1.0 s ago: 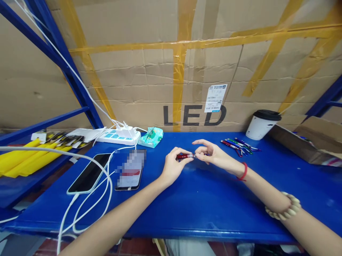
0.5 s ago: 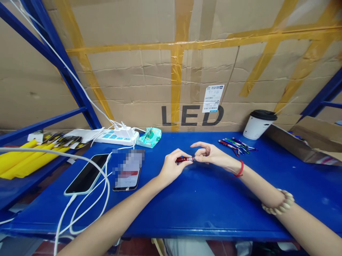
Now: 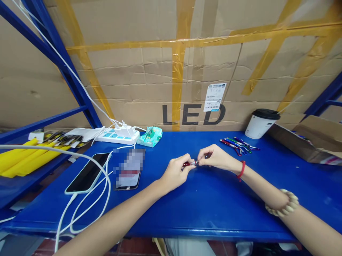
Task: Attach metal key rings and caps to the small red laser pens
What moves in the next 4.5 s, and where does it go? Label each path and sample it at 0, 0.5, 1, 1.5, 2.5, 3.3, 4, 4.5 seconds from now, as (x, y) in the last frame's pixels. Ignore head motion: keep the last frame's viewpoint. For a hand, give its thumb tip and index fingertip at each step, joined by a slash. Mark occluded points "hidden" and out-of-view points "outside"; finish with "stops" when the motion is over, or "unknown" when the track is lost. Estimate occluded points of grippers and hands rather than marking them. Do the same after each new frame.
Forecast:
small red laser pen barrel: (189, 164) (189, 162) (185, 156) (185, 161) (187, 160) (185, 155) (191, 159) (192, 163)
left hand: (194, 165)/(192, 168) (192, 163)/(192, 168) (190, 157)/(193, 154) (192, 161)/(195, 158) (191, 162)/(195, 159) (189, 154)/(192, 154) (191, 159)/(196, 161) (192, 165)/(195, 169)
right hand: (197, 163)/(198, 164) (195, 165)/(197, 166) (193, 155)/(194, 153) (196, 157)/(196, 158) (193, 159)/(193, 162) (205, 141)/(203, 140) (198, 157)/(196, 157) (197, 159)/(198, 163)

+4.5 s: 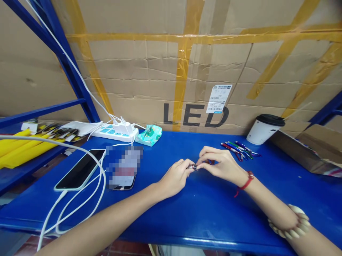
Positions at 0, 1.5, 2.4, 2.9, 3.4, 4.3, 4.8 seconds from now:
small red laser pen barrel: (191, 166) (189, 160) (192, 165) (192, 166) (192, 168) (194, 170) (196, 169)
left hand: (192, 168)/(195, 172) (190, 161)/(194, 164) (196, 167)/(198, 168) (194, 169)/(197, 168) (195, 170)/(194, 171) (198, 174)/(197, 172) (199, 172)/(198, 170)
right hand: (198, 163)/(198, 166) (199, 157)/(195, 157) (199, 163)/(197, 164) (196, 163)/(197, 166) (193, 168)/(199, 171) (194, 168)/(200, 172) (197, 167)/(199, 167)

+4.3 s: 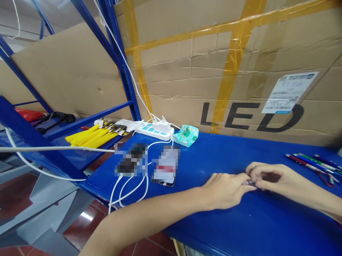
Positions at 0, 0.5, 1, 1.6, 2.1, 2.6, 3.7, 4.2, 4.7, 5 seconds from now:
small red laser pen barrel: (248, 183) (251, 182) (251, 179) (255, 187) (246, 182) (240, 176) (239, 177) (239, 174) (237, 170) (235, 176)
left hand: (255, 189)/(251, 186) (259, 186)/(255, 184) (262, 184)/(257, 180) (259, 193)/(258, 186) (250, 184)/(252, 181) (246, 180)/(248, 179) (244, 179)/(246, 186) (247, 177)/(253, 181) (245, 172)/(251, 175) (241, 181)/(245, 182)
right hand: (250, 180)/(257, 187) (255, 180)/(255, 180) (261, 178)/(264, 179) (254, 185)/(263, 192) (251, 183)/(253, 186) (250, 180)/(249, 182) (248, 177)/(256, 189) (249, 174)/(256, 190) (253, 177)/(250, 172) (248, 179)/(253, 183)

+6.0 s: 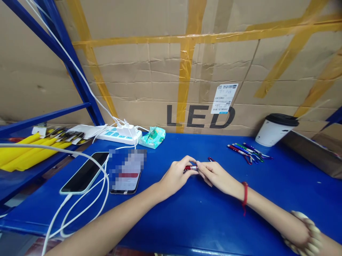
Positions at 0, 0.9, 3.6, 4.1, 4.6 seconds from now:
small red laser pen barrel: (190, 168) (186, 163) (204, 155) stops
left hand: (197, 171)/(197, 165) (196, 161)/(195, 161) unknown
right hand: (196, 162)/(205, 179) (201, 162)/(195, 159) (206, 149)/(203, 151) (205, 150)/(202, 152) (208, 149)/(205, 151)

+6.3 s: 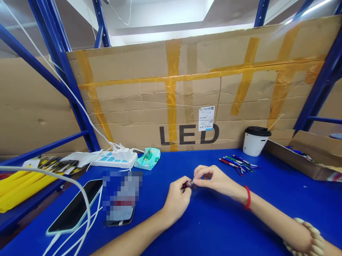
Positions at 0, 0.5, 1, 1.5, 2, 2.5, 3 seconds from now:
small red laser pen barrel: (187, 185) (192, 187) (191, 187) (188, 183) (186, 180) (180, 179) (180, 179)
tiny silver metal pen part: (192, 182) (195, 183) (193, 186) (195, 176) (196, 167) hidden hidden
left hand: (189, 189)/(192, 192) (194, 187)/(196, 194) (190, 190)/(192, 195) (189, 184)/(193, 189) (189, 179)/(192, 184) (186, 182)/(184, 182) (187, 181)/(184, 182)
right hand: (193, 181)/(194, 184) (195, 183)/(197, 185) (192, 186)/(195, 188) (189, 182)/(191, 184) (195, 167)/(195, 171) (204, 180)/(200, 179) (200, 176)/(196, 174)

